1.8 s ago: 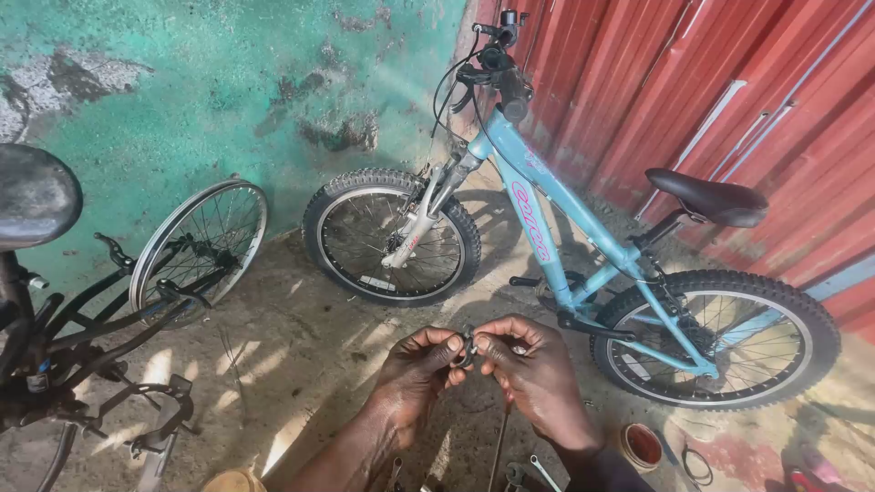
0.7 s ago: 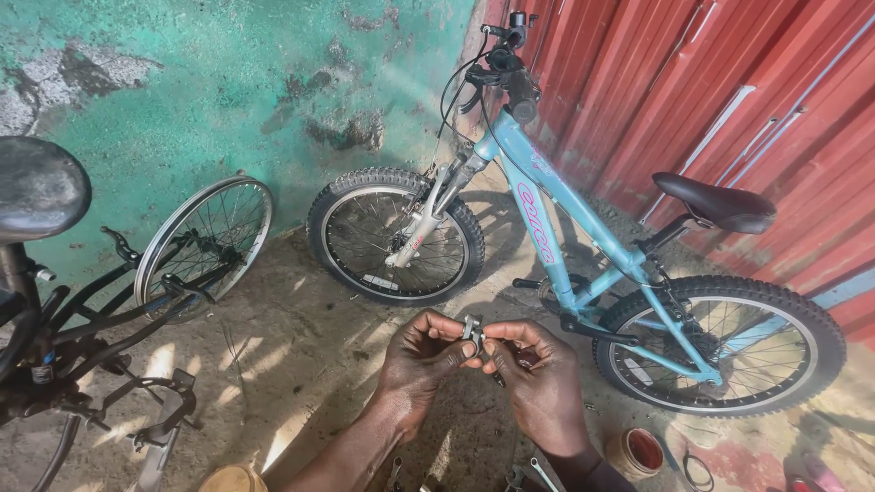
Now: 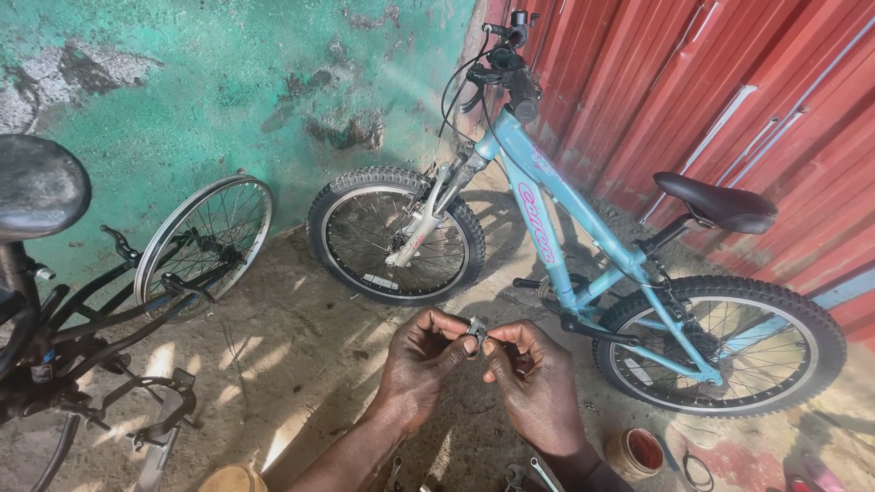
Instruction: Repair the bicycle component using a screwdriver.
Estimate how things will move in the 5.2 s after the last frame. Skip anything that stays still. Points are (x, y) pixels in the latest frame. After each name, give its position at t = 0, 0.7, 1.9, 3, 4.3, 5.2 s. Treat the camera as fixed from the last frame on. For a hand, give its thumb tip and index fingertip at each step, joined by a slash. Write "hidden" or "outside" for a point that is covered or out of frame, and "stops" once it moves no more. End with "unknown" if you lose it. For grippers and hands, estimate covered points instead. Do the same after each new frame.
red-handled screwdriver: (524, 355) (547, 332) (547, 317) (508, 302) (510, 311) (510, 318)
small metal ring clamp: (474, 336) (417, 304) (436, 315) (391, 284) (398, 278) (406, 279)
left hand: (475, 342)/(464, 333) (416, 307)/(404, 308) (434, 314)/(423, 311) (390, 285)/(379, 287) (397, 280)/(385, 276) (397, 278)/(395, 258)
right hand: (486, 343)/(486, 344) (642, 294)/(645, 289) (670, 297)/(668, 309) (591, 307)/(574, 300) (569, 333)/(560, 321) (565, 342)/(552, 340)

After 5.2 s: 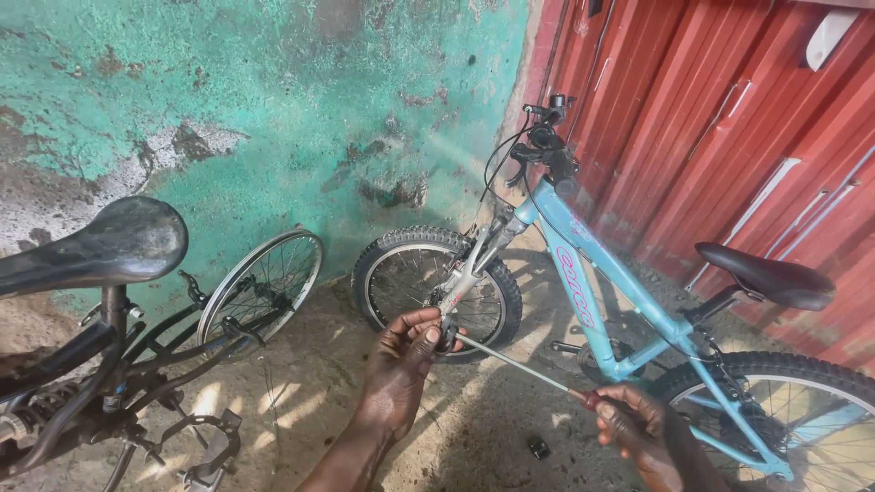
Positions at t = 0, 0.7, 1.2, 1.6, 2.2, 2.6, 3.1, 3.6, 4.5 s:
red-handled screwdriver: (547, 380) (543, 387) (561, 373) (592, 332) (623, 350) (642, 368) (632, 373) (635, 376) (609, 378)
small metal ring clamp: (447, 333) (447, 335) (451, 332) (524, 363) (545, 395) (554, 398) (556, 402) (558, 404) (552, 411)
left hand: (439, 333)/(437, 313) (442, 337)/(443, 321) (445, 335)/(446, 320) (519, 365)/(515, 357) (535, 397)/(534, 389) (540, 414)/(549, 388) (544, 400)/(561, 395) (546, 406)/(554, 406) (546, 420)/(547, 422)
right hand: (604, 409)/(591, 406) (604, 413)/(582, 418) (600, 403)/(568, 392) (527, 376)/(535, 365) (553, 408)/(561, 392) (559, 413)/(563, 401) (569, 405)/(566, 397) (560, 415)/(566, 402) (564, 411)/(562, 419)

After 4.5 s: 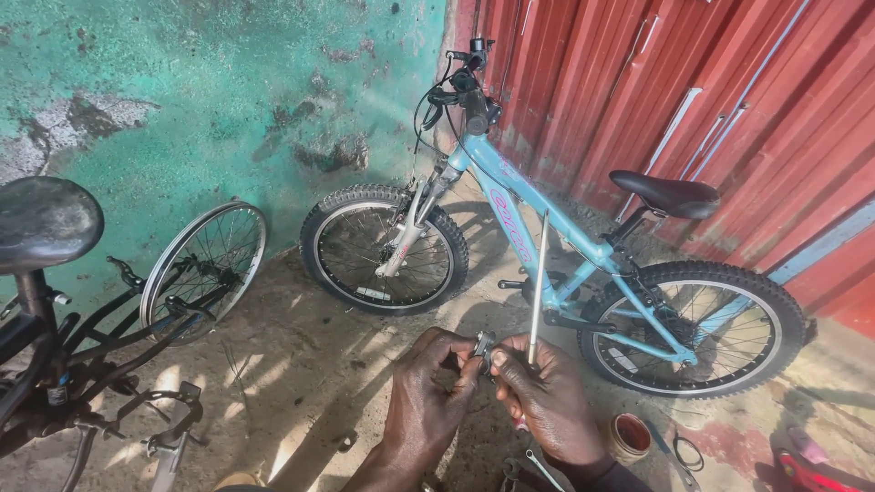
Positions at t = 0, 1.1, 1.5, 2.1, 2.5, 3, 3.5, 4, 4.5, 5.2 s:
red-handled screwdriver: (536, 314) (532, 317) (528, 315) (521, 316) (518, 318) (507, 310) (507, 319) (511, 315) (550, 294) (491, 352)
small metal ring clamp: (483, 353) (490, 350) (484, 348) (486, 350) (490, 353) (487, 353) (485, 350) (466, 338) (392, 298) (399, 296)
left hand: (474, 362)/(475, 363) (484, 359)/(484, 351) (482, 352)/(480, 341) (483, 353)/(481, 344) (488, 360)/(483, 351) (484, 356)/(484, 350) (480, 354)/(480, 353) (461, 337)/(456, 338) (389, 281)/(391, 286) (394, 289)/(393, 290)
right hand: (497, 352)/(496, 359) (505, 351)/(506, 357) (500, 352)/(497, 355) (502, 351)/(502, 364) (503, 350)/(505, 363) (497, 356)/(496, 356) (491, 360)/(492, 369) (501, 361)/(486, 351) (555, 340)/(535, 328) (519, 388)/(514, 365)

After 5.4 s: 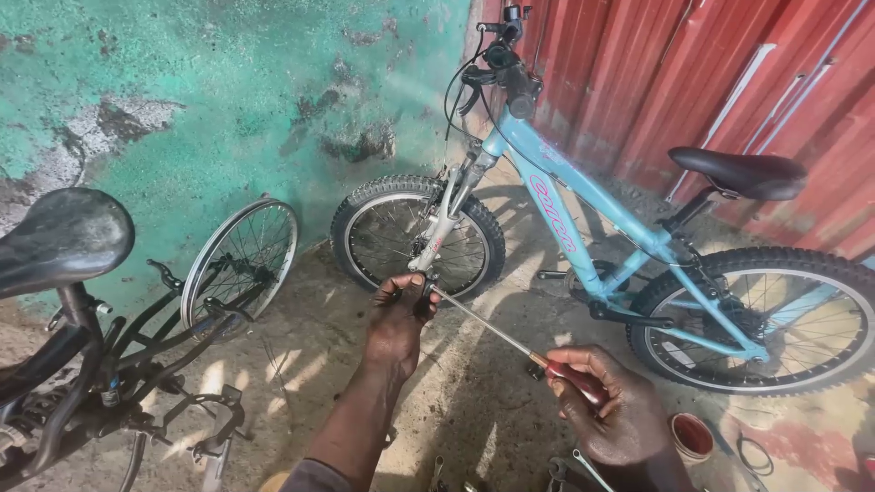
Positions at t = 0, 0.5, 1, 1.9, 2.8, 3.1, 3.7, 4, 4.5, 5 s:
red-handled screwdriver: (520, 347) (514, 349) (518, 347) (520, 345) (507, 356) (513, 352) (526, 334) (521, 331) (544, 328) (529, 322)
left hand: (420, 279)/(418, 280) (417, 276)/(419, 281) (419, 273)/(424, 271) (415, 273)/(417, 277) (419, 273)/(421, 269) (424, 276)/(423, 271) (418, 274)/(418, 260) (412, 273)/(416, 263) (423, 281)/(426, 275) (413, 283)/(413, 282)
right hand: (554, 384)/(547, 361) (561, 386)/(549, 364) (559, 379)/(554, 362) (560, 373)/(554, 356) (553, 389)/(518, 385) (547, 398)/(539, 369) (587, 376)/(581, 360) (583, 375)/(570, 362) (595, 361)/(593, 346) (587, 353)/(590, 340)

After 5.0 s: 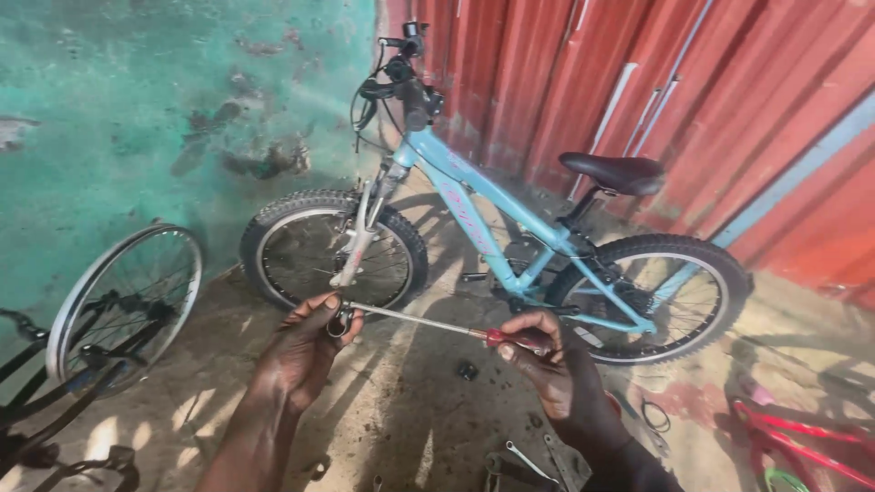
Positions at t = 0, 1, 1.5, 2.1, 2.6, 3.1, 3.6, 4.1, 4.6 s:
red-handled screwdriver: (448, 327) (458, 327) (453, 336) (459, 330) (454, 335) (449, 343) (440, 347) (436, 339) (405, 373)
left hand: (333, 301)/(333, 299) (342, 309)/(339, 307) (336, 305)/(333, 304) (340, 309)/(334, 309) (339, 305)/(337, 304) (334, 302)/(334, 301) (329, 301)/(328, 299) (319, 298)/(329, 298) (307, 308)/(320, 307)
right hand: (502, 349)/(504, 336) (550, 324)/(513, 325) (521, 320)/(493, 371) (509, 355)/(516, 335) (516, 342)/(495, 327) (521, 336)/(491, 379) (493, 369)/(477, 363) (493, 351)/(486, 342) (435, 410)/(420, 417)

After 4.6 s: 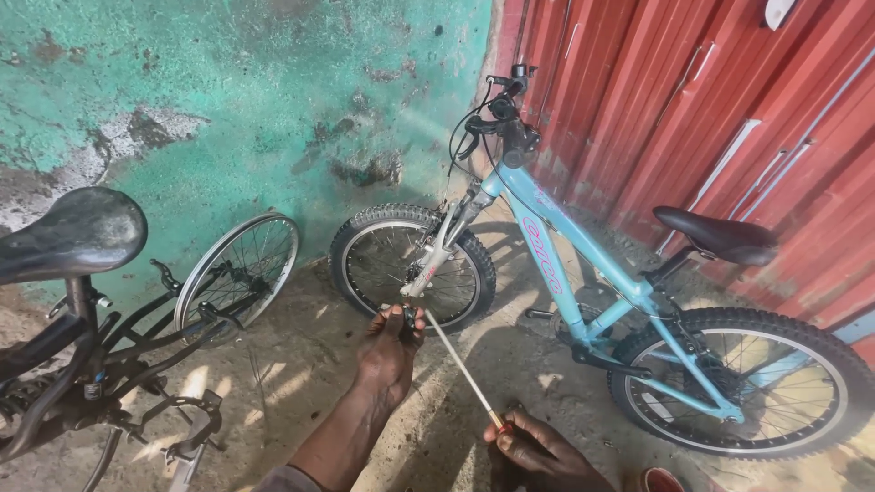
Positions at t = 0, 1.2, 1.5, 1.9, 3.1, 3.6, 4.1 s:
red-handled screwdriver: (476, 390) (533, 332) (533, 331) (529, 329) (549, 339) (550, 338) (560, 338)
small metal ring clamp: (409, 318) (497, 387) (497, 382) (490, 379) (478, 366) stops
left hand: (395, 308)/(407, 309) (500, 379)/(504, 381) (496, 375)/(494, 378) (485, 367)/(488, 371) (503, 371)/(499, 375) stops
right hand: (499, 433)/(483, 436) (509, 383)/(506, 381) (511, 384)/(505, 376) (509, 383)/(503, 378) (519, 372)/(509, 370) (517, 382)/(508, 366) (516, 380)/(516, 362)

